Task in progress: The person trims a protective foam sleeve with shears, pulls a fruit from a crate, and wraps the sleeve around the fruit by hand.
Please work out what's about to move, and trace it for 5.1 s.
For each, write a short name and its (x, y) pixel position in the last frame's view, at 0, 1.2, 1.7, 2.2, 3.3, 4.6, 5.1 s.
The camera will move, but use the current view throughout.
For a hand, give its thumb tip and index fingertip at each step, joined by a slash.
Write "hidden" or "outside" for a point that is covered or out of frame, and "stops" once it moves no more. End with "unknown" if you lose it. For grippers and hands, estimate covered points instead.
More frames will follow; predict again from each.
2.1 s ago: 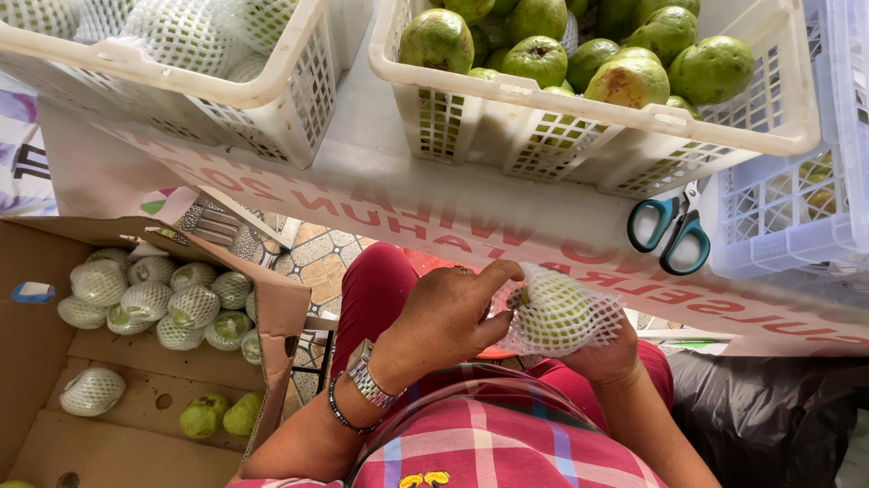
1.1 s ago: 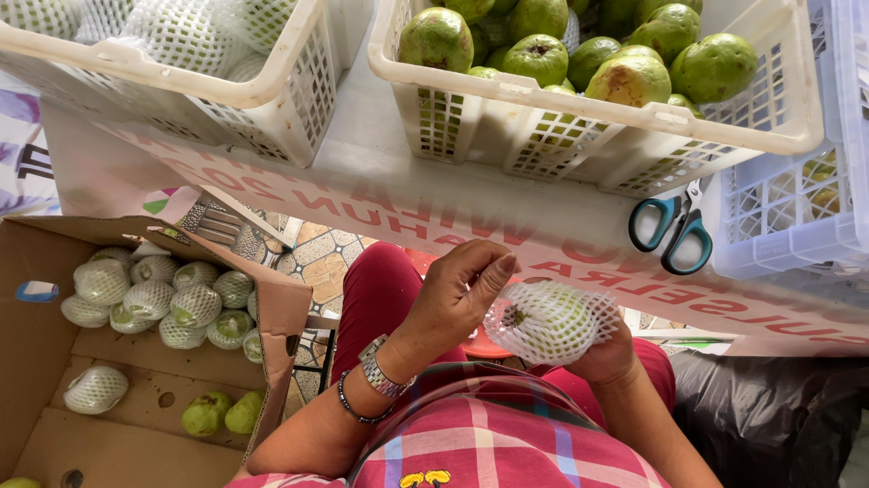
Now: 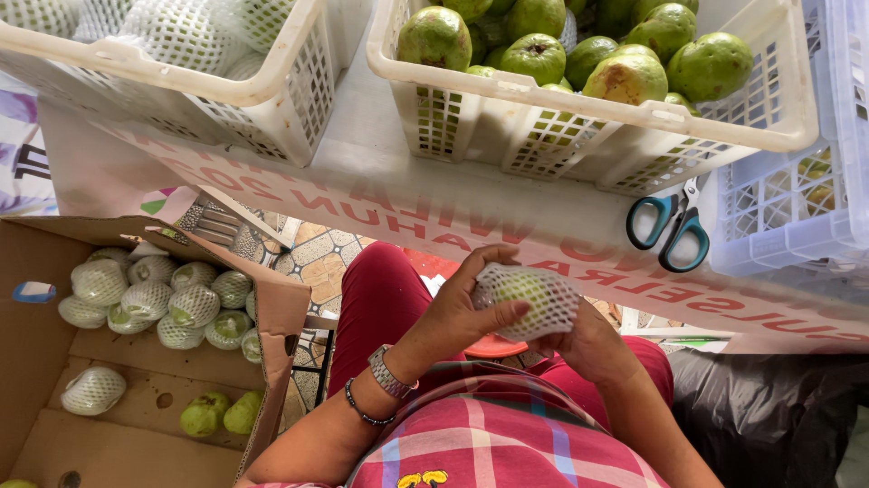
guava in white foam net: (527, 301) (527, 294) (527, 293) (608, 299) (585, 291) outside hidden
left hand: (526, 309)/(510, 245) (512, 260)/(519, 265) (513, 258)/(521, 262) (599, 263)/(594, 267) (597, 323)/(585, 238) outside outside
right hand: (570, 292)/(525, 304) (568, 306)/(557, 273) (575, 309)/(566, 287) (654, 299)/(650, 268) (637, 270)/(598, 259) unknown

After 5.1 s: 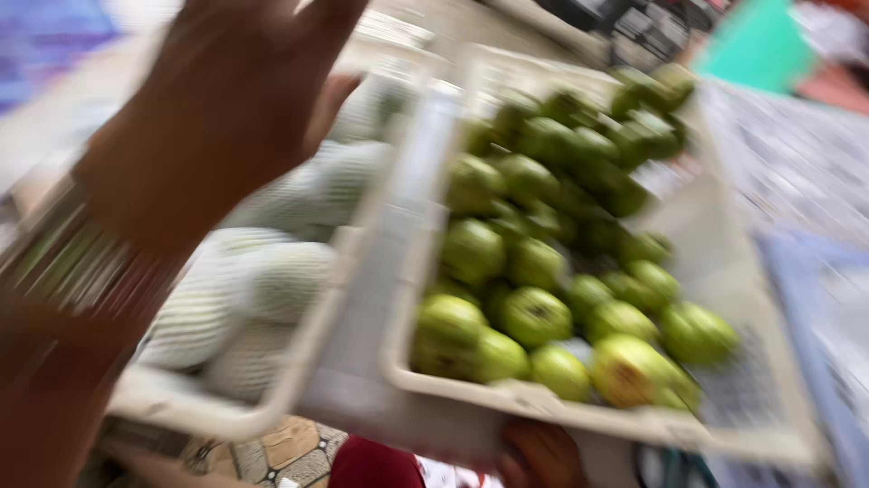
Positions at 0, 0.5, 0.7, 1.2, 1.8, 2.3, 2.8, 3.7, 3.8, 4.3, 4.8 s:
left hand: (374, 116)/outside outside outside outside outside outside outside outside outside (413, 483)/(415, 467) outside
right hand: (497, 456)/(501, 433) outside outside outside outside outside outside outside outside outside outside

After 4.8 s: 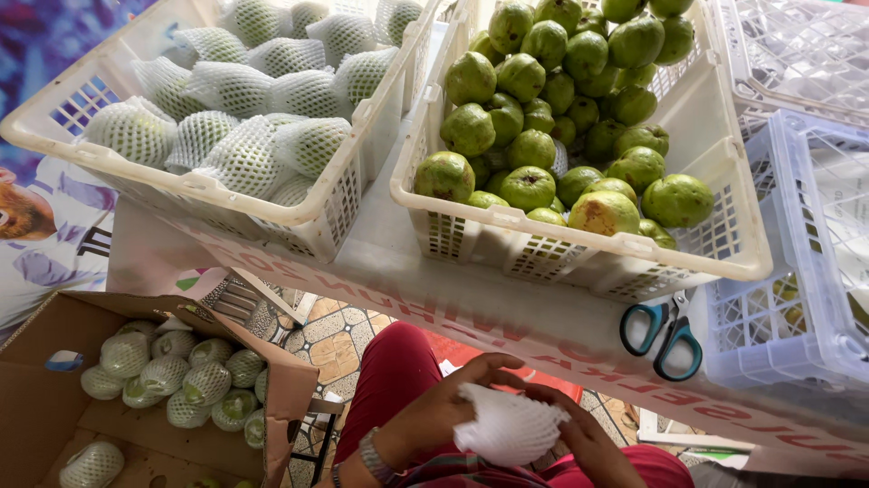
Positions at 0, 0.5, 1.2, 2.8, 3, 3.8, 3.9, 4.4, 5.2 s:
white foam net sleeve: (511, 426) (556, 377) (505, 362) hidden hidden (548, 354) (551, 343) (506, 389) outside
green guava: hidden hidden hidden (713, 139) (711, 287) (616, 434) (609, 427) (586, 382) (553, 387)
left hand: (503, 410)/(518, 367) (533, 384)/(542, 365) (509, 385)/(520, 373) unknown
right hand: (550, 410)/(530, 391) (630, 402)/(628, 389) (581, 400)/(583, 388) (761, 147)/(711, 97) (783, 292)/(691, 238) (635, 455)/(595, 381) (622, 450)/(592, 377) (612, 401)/(584, 351) (575, 406)/(541, 360)

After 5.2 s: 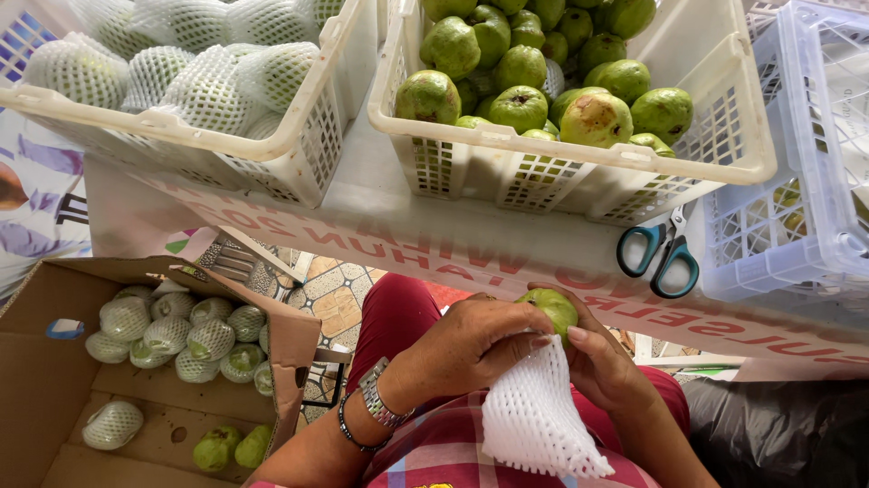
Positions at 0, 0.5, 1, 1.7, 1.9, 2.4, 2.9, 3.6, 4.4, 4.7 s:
white foam net sleeve: (538, 411) (530, 400) (530, 378) (543, 341) (546, 331) (544, 328) (512, 269) (509, 278) (501, 268) (509, 272)
green guava: (549, 316) (539, 358) (532, 346) (536, 328) (539, 322) (539, 320) (512, 277) (513, 287) (506, 277) (515, 279)
left hand: (541, 340)/(546, 337) (535, 325)/(536, 326) (526, 288)/(524, 291) (518, 263)/(522, 269) (520, 262)/(524, 268) (512, 261)/(518, 260) (508, 299)/(501, 255) (499, 276)/(508, 259) (495, 264)/(526, 262) (495, 263)/(526, 263)
right hand: (570, 331)/(536, 291) (569, 370)/(531, 317) (561, 327)/(524, 313) (570, 302)/(525, 303) (565, 299)/(522, 302) (557, 280)/(516, 288) (568, 278)/(537, 300) (533, 289)/(546, 268) (530, 321)/(551, 276) (522, 317)/(545, 275)

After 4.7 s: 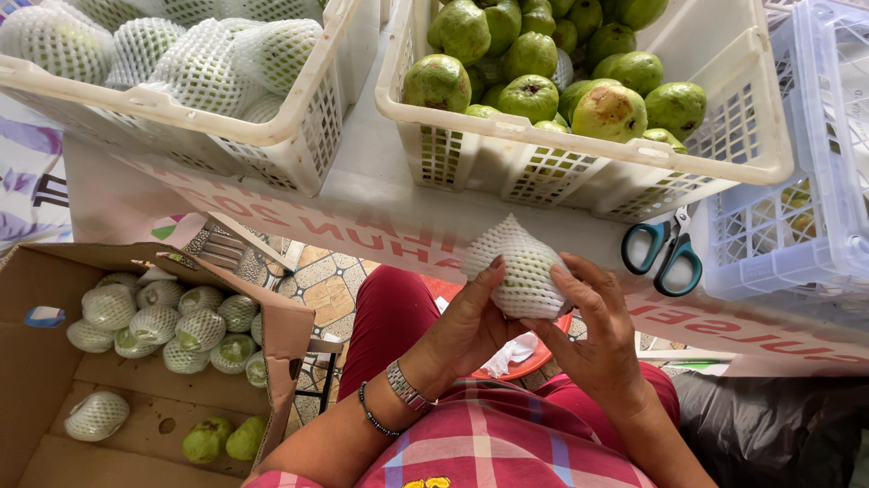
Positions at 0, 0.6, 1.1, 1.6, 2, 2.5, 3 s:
white foam net sleeve: (517, 270) (523, 272) (545, 284) (572, 315) (580, 314) (628, 339) (722, 355)
green guava: (524, 278) (531, 280) (556, 291) (578, 317) (589, 317) (632, 341) (728, 364)
left hand: (504, 261)/(535, 261) (520, 278)/(535, 256) (545, 307)/(516, 276) (563, 356)/(551, 307) (573, 368)/(556, 266) (620, 327)/(608, 296) (659, 277)/(639, 246)
right hand: (529, 316)/(557, 275) (560, 312)/(577, 285) (561, 327)/(586, 252) (632, 302)/(572, 271) (651, 311)/(598, 272) (654, 352)/(638, 308) (812, 402)/(760, 344)

